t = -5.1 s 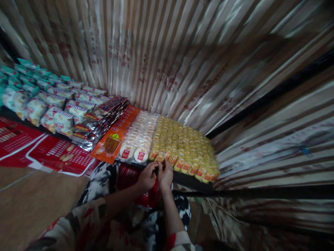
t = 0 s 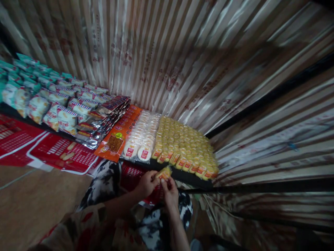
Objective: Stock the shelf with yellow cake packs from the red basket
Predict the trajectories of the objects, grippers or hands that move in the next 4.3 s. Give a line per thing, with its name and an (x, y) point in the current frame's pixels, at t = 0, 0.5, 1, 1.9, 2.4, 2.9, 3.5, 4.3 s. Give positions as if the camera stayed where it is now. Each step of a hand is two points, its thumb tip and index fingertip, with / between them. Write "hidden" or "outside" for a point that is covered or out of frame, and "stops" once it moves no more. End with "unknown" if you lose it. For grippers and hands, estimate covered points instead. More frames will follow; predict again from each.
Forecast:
yellow cake pack: (164, 174) (171, 160) (170, 160) (171, 158) (170, 160) (170, 158) hidden hidden
left hand: (158, 180)/(159, 175) (161, 174)/(166, 165) (158, 173)/(164, 161) (159, 167)/(164, 155) (154, 157)/(161, 154) (155, 165)/(161, 156) (159, 163)/(162, 156) (164, 147)/(161, 137)
right hand: (162, 179)/(164, 175) (170, 166)/(172, 162) (170, 164)/(173, 163) (169, 163)/(170, 161) (170, 165)/(169, 161) (162, 161)/(176, 158) (163, 159)/(177, 155) (163, 157)/(177, 154)

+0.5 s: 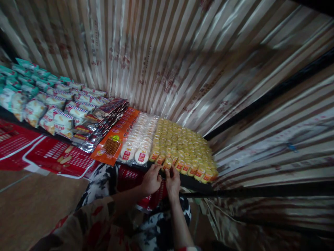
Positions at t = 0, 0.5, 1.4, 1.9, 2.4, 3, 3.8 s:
left hand: (158, 177)/(163, 168) (156, 176)/(161, 164) (156, 170)/(162, 158) (151, 160)/(158, 157) (152, 168)/(159, 159) (156, 167)/(159, 159) (161, 150)/(158, 140)
right hand: (167, 169)/(169, 165) (168, 167)/(170, 166) (167, 166)/(167, 164) (167, 168)/(167, 165) (159, 164)/(173, 161) (160, 162)/(174, 158) (160, 160)/(174, 157)

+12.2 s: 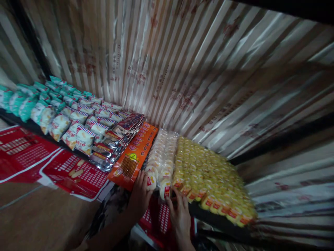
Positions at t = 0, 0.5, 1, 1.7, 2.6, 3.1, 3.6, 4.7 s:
left hand: (149, 189)/(148, 174) (152, 185)/(148, 170) (152, 183)/(149, 171) (152, 182)/(151, 172) (155, 177)/(150, 163) (155, 177)/(149, 163) (155, 177)/(151, 163) (154, 179)/(155, 166)
right hand: (169, 197)/(172, 188) (164, 190)/(169, 182) (162, 190)/(168, 182) (161, 188)/(166, 181) (161, 187)/(166, 181) (160, 190)/(164, 181) (161, 189)/(165, 181) (161, 185)/(168, 178)

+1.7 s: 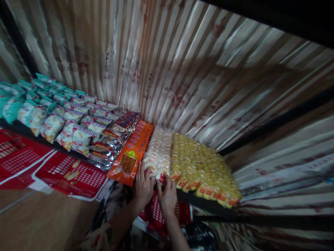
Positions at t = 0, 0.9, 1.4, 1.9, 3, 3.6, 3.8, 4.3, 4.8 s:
left hand: (152, 177)/(150, 167) (154, 171)/(149, 159) (155, 172)/(148, 159) (154, 171)/(150, 159) (153, 174)/(154, 161) (151, 173)/(154, 163) (151, 174)/(154, 163) (149, 176)/(153, 165) (148, 177)/(153, 166)

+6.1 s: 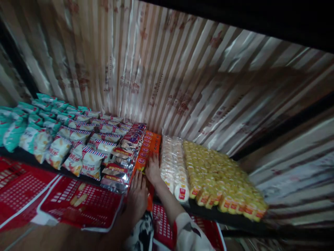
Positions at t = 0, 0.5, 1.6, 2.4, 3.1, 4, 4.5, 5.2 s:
left hand: (143, 187)/(145, 177) (147, 182)/(146, 172) (147, 182)/(148, 172) (149, 185)/(148, 172) (149, 183)/(148, 172) (139, 209)/(145, 195) outside/(121, 242) (37, 219)/(58, 212)
right hand: (149, 165)/(148, 154) (143, 150)/(144, 144) (143, 150)/(145, 145) (146, 141)/(148, 138) (148, 146)/(147, 143) (148, 203)/(149, 192) (132, 240)/(135, 222) (89, 218)/(95, 204)

